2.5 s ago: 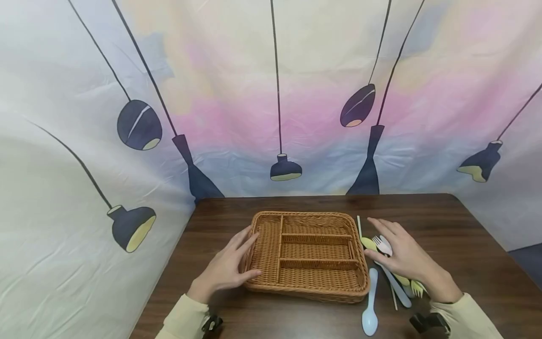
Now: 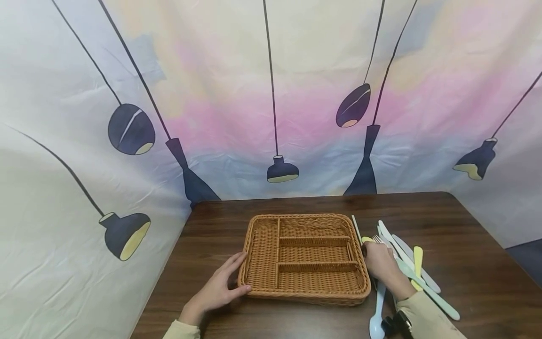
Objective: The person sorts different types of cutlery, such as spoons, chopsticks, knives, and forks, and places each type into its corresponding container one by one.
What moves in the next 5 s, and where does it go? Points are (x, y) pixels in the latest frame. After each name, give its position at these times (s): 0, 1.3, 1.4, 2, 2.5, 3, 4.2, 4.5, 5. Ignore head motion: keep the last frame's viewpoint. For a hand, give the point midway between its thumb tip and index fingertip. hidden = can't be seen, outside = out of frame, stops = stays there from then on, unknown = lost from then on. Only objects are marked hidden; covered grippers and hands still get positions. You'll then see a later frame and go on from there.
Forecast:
pale green chopstick: (360, 241) (357, 229) (351, 227) (313, 228) (286, 242) (276, 253) (265, 271) stops
right hand: (357, 255) (354, 230) (347, 228) (307, 230) (281, 245) (270, 257) (263, 257) (266, 253) (280, 242)

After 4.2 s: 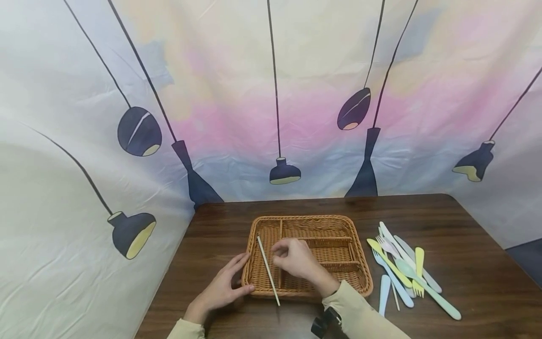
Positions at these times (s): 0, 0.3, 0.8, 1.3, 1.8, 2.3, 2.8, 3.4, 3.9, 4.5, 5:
right hand: (267, 256) (270, 253) (283, 242) (315, 232) (340, 229) (356, 234) (365, 239) (371, 247) (377, 251) (382, 254) (381, 252)

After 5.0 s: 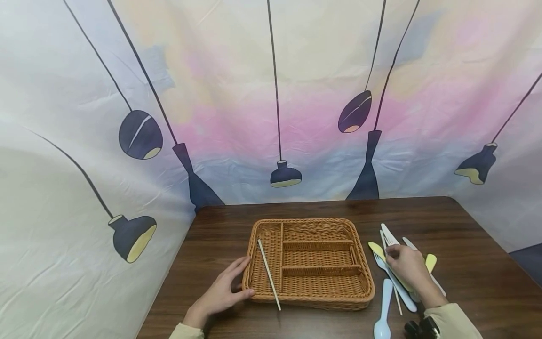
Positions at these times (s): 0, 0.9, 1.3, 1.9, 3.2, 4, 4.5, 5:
pale green chopstick: (390, 271) (391, 272) (392, 270) (396, 268) (390, 247) (365, 236) (350, 234) (331, 236)
right hand: (383, 256) (381, 257) (383, 258) (385, 253) (381, 231) (354, 217) (338, 217) (318, 219)

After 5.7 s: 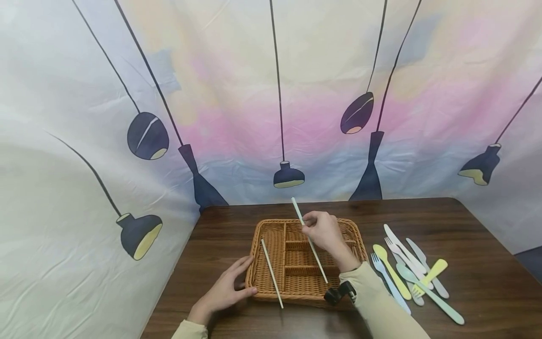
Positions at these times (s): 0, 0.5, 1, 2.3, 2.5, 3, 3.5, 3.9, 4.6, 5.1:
pale green chopstick: (310, 240) (294, 246) (285, 251) (275, 268) stops
right hand: (296, 224) (280, 231) (270, 237) (263, 240) (264, 239) (273, 233) (284, 227) (297, 222) (324, 216) (340, 217)

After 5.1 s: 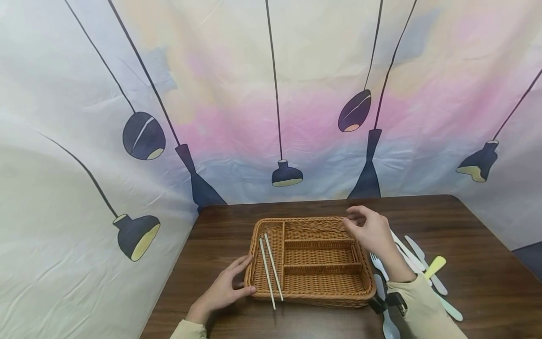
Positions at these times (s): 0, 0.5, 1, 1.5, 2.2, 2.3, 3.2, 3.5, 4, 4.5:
light blue plastic fork: (379, 266) (379, 266) (379, 266) (379, 266) (379, 266) (379, 266) (385, 280) (386, 281) (387, 282) (391, 277)
right hand: (339, 215) (353, 218) (364, 225) (372, 240) (374, 258) (374, 260) (374, 266) (376, 269) (377, 273) (378, 268)

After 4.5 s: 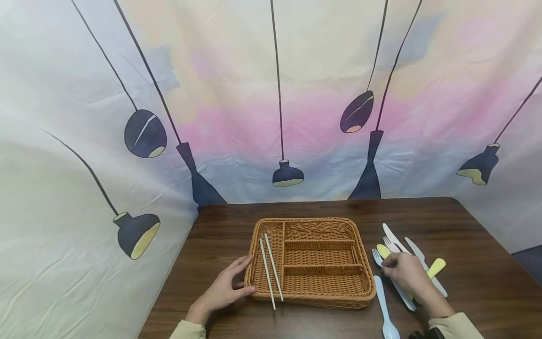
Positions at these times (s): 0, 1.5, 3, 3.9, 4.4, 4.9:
light blue plastic fork: (394, 280) (377, 251) (344, 263) (337, 276) (333, 280) (328, 287)
right hand: (378, 270) (359, 242) (324, 261) (318, 274) (313, 279) (311, 278)

